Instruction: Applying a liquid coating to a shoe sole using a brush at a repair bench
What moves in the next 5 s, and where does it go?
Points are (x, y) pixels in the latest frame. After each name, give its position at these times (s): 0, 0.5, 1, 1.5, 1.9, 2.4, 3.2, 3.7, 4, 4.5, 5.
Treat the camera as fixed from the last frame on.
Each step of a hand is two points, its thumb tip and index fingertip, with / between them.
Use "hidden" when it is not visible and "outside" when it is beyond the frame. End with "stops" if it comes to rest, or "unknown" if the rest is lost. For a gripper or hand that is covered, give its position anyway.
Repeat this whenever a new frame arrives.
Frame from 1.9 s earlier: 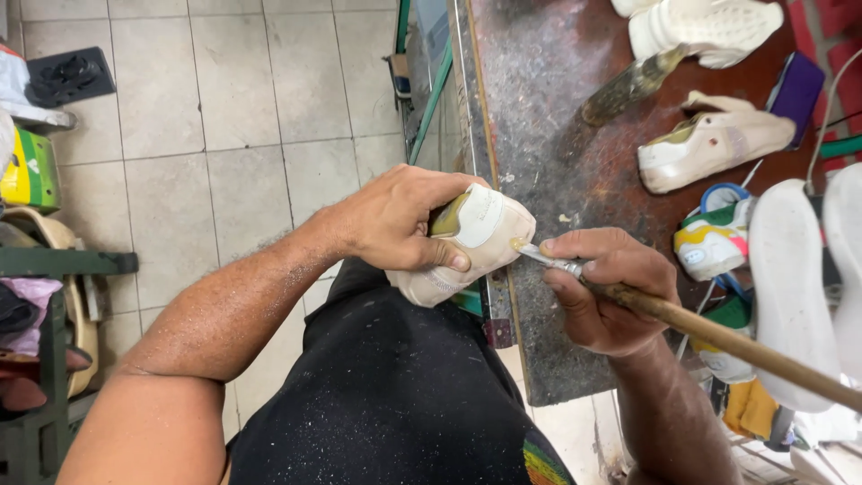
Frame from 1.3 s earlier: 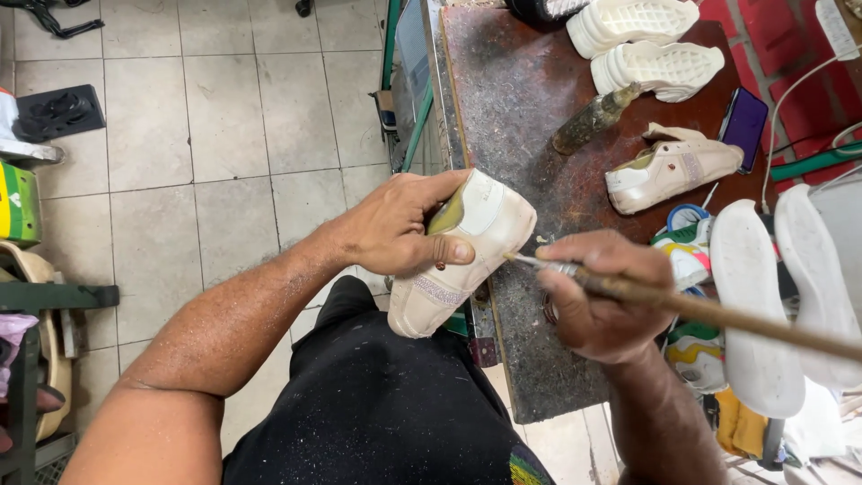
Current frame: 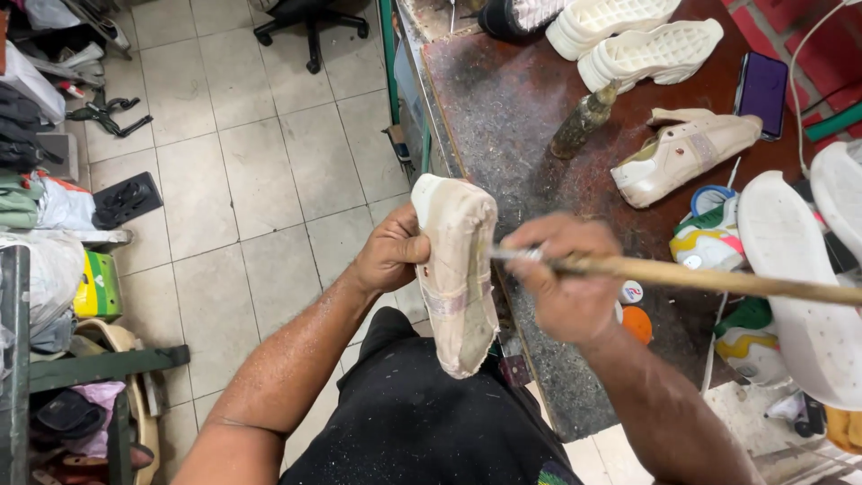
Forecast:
cream sneaker without outsole: (455, 272) (437, 262) (433, 268) (438, 273) (448, 277) (434, 259) (441, 266) (461, 273) (478, 279) (477, 292) (477, 286)
long wooden-handled brush: (676, 275) (646, 245) (617, 211) (625, 270) (625, 246) (663, 301) (774, 334) (751, 367) (723, 297) (732, 251) (706, 259)
left hand: (432, 239)/(458, 199) (423, 282)/(428, 229) (439, 310)/(443, 321) (424, 298)/(445, 279) (423, 298)/(449, 258) (428, 259)/(428, 201) (449, 224)/(441, 180) (475, 231)/(470, 180) (502, 238)/(499, 176) (499, 263)/(504, 189) (501, 263)/(503, 187)
right hand: (522, 258)/(554, 256) (547, 275)/(578, 256) (514, 253)/(543, 234) (533, 301)/(554, 284) (523, 276)/(554, 251) (532, 287)/(544, 289) (637, 315)/(650, 305) (704, 321)/(713, 333) (607, 291)/(632, 269) (612, 253)/(632, 248) (596, 257)/(618, 255)

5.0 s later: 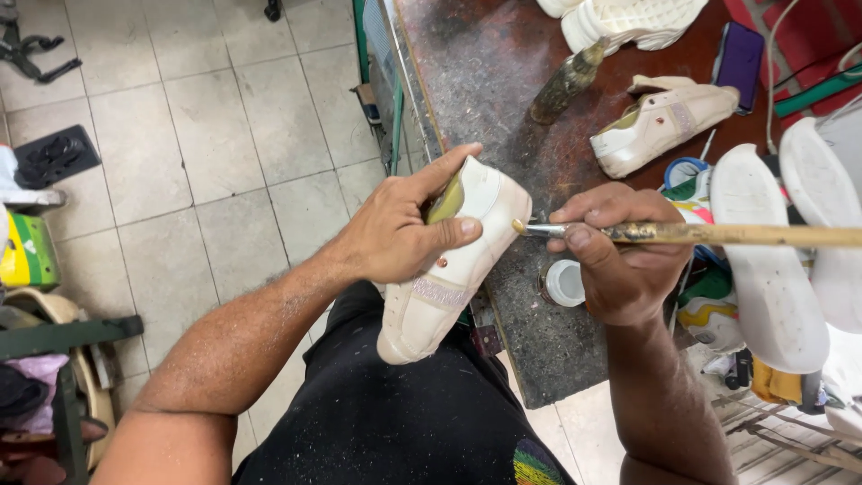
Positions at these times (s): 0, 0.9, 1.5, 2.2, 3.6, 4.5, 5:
cream sneaker without outsole: (450, 259) (457, 252) (454, 265) (446, 271) (439, 242) (440, 232) (438, 234)
long wooden-handled brush: (690, 233) (641, 246) (691, 232) (657, 248) (587, 280) (576, 275) (599, 346)
left hand: (476, 234)/(480, 150) (478, 217)/(473, 146) (465, 250)/(478, 164) (457, 267)/(475, 181) (448, 201)/(443, 141) (446, 188)/(433, 132) (446, 190)/(432, 134)
right hand: (576, 229)/(599, 227) (530, 256)/(547, 251) (583, 226)/(619, 216) (556, 253)/(594, 236) (496, 280)/(527, 271) (475, 294)/(506, 275) (479, 309)/(506, 304)

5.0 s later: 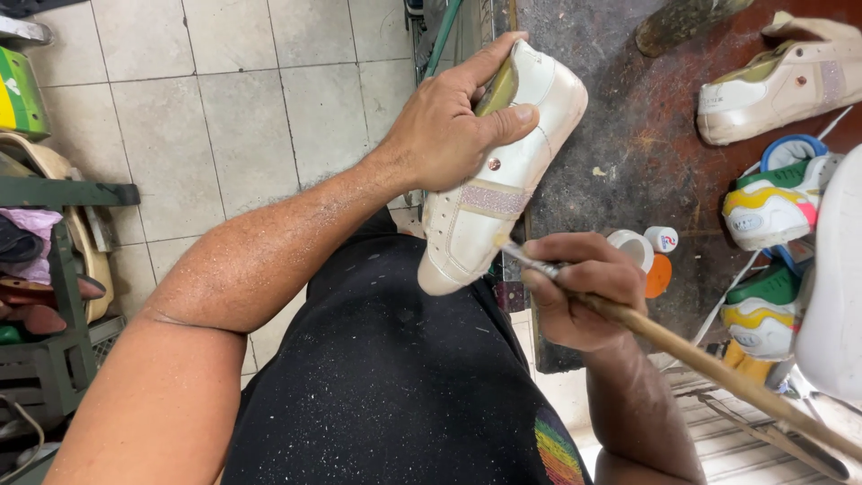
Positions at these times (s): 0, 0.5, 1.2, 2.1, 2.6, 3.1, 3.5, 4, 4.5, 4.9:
cream sneaker without outsole: (501, 168) (504, 174) (481, 193) (452, 215) (394, 186) (366, 153) (396, 117) (425, 148) (478, 135) (491, 116)
long wooden-handled brush: (680, 348) (694, 284) (753, 306) (816, 193) (742, 152) (730, 325) (829, 339) (798, 342) (746, 331) (715, 241)
left hand: (530, 114)/(524, 31) (535, 123)/(533, 36) (509, 120)/(532, 57) (453, 211)/(505, 101) (409, 187)/(458, 82) (372, 58)/(399, 72) (379, 51)/(432, 62) (415, 101)/(432, 98) (478, 110)/(461, 72) (500, 108)/(474, 27)
right hand: (535, 270)/(573, 273) (549, 264)/(581, 263) (577, 241)/(615, 242) (656, 193)/(711, 183) (565, 162)/(617, 157) (630, 242)/(628, 276) (664, 261)/(688, 256) (679, 280)/(699, 280) (707, 334)/(725, 308) (571, 206)/(600, 200)

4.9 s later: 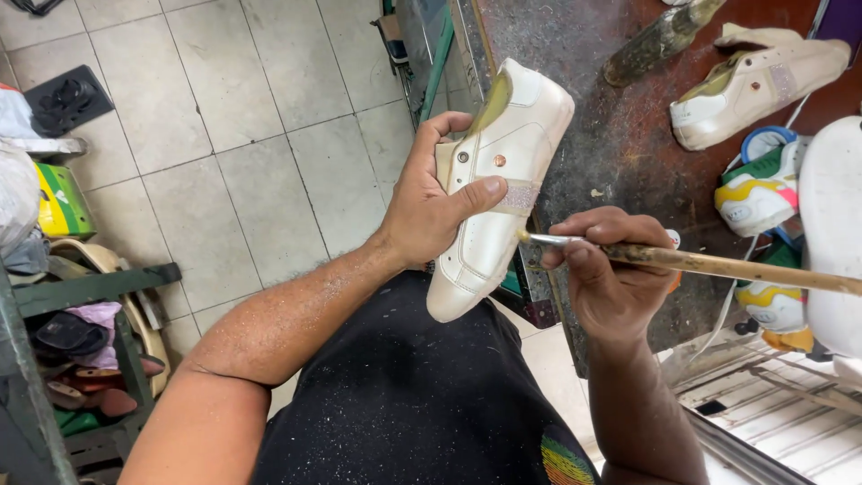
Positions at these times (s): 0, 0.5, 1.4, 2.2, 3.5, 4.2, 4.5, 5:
cream sneaker without outsole: (500, 189) (489, 188) (477, 183) (473, 186) (483, 204) (461, 232) (455, 231) (463, 231)
long wooden-handled brush: (692, 261) (681, 258) (634, 322) (618, 388) (664, 274) (718, 255) (713, 251) (743, 212)
left hand: (506, 186)/(473, 123) (494, 189)/(458, 119) (479, 175)/(446, 122) (472, 163)/(445, 130) (480, 208)/(460, 141) (440, 198)/(463, 162) (430, 200)/(454, 161) (442, 239)/(455, 162)
right hand: (576, 249)/(598, 240) (566, 235)/(591, 236) (520, 294)/(547, 291) (485, 332)/(505, 334) (540, 256)/(576, 249) (591, 207)/(612, 213) (569, 217)/(591, 230) (612, 201)/(644, 207)

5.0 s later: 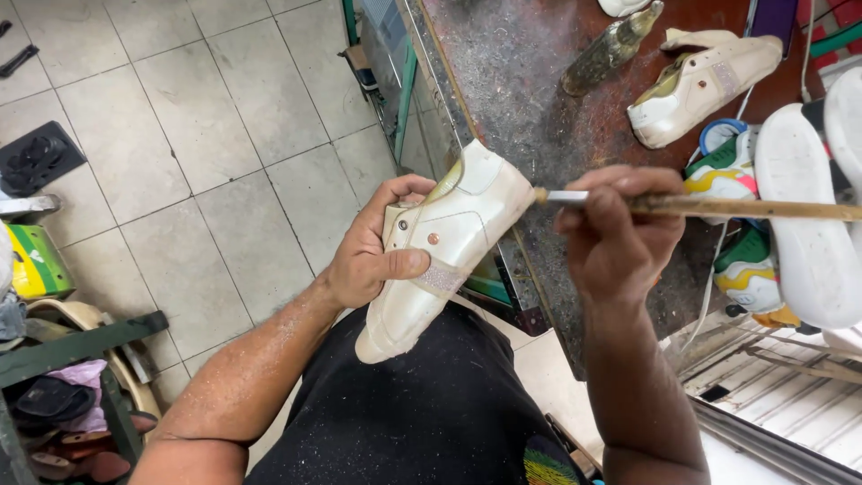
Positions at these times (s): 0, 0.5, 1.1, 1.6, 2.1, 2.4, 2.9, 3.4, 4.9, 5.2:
cream sneaker without outsole: (444, 251) (444, 245) (442, 229) (438, 216) (419, 227) (420, 227) (444, 233) (444, 240) (448, 245) (444, 246)
long wooden-handled brush: (700, 206) (658, 232) (578, 263) (585, 345) (776, 300) (776, 288) (669, 299) (613, 249) (600, 249) (593, 280)
left hand: (425, 260)/(430, 184) (441, 260)/(434, 185) (438, 237)/(426, 174) (432, 205)/(407, 171) (418, 201)/(391, 195) (418, 198)/(391, 196) (437, 201)/(405, 197) (433, 207)/(403, 199) (447, 221)/(411, 199) (439, 215)/(407, 205)
right hand: (581, 208)/(611, 210) (545, 225)/(581, 229) (494, 272)/(521, 263) (476, 333)/(486, 330) (634, 260)/(647, 254) (648, 261)/(664, 260) (642, 282)/(613, 288) (525, 256)/(543, 245) (516, 265)/(540, 255) (502, 292)/(528, 284)

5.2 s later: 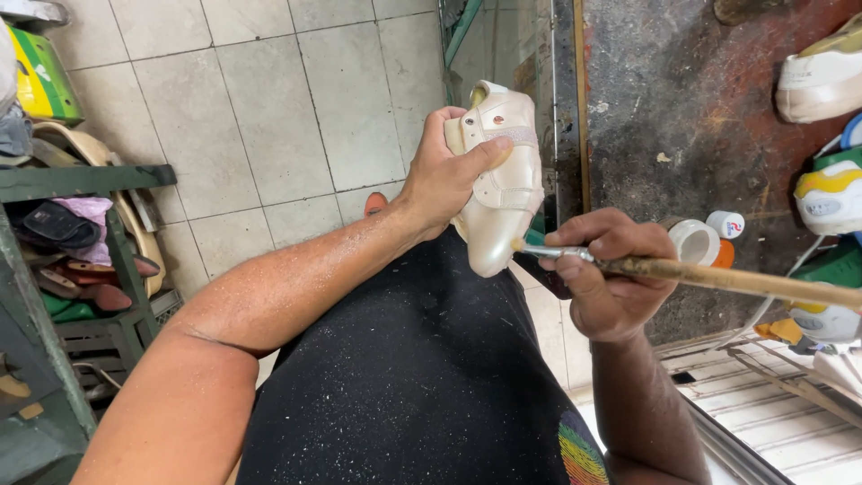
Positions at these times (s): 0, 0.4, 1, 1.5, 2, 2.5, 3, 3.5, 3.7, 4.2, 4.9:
cream sneaker without outsole: (498, 178) (501, 172) (520, 157) (479, 173) (396, 220) (376, 242) (404, 227) (468, 207) (486, 207) (527, 180) (526, 174)
long wooden-handled brush: (691, 273) (730, 269) (762, 278) (695, 236) (680, 296) (582, 277) (632, 358) outside outside (831, 334) (764, 217)
left hand: (507, 138)/(467, 115) (500, 121)/(487, 107) (512, 204)/(522, 102) (484, 215)/(484, 123) (399, 250)/(383, 161) (387, 267)/(372, 188) (405, 267)/(408, 183) (470, 241)/(474, 167) (489, 235)/(492, 165) (531, 206)/(546, 139) (510, 186)/(553, 124)
right hand: (564, 254)/(601, 255) (593, 227)/(624, 238) (595, 196)/(624, 202) (520, 189)/(551, 193) (514, 189)/(535, 205) (434, 231)/(468, 246) (528, 302)/(548, 313) (731, 265)/(760, 262) (727, 257)/(758, 256) (794, 281)/(806, 303) (635, 201)/(658, 192)

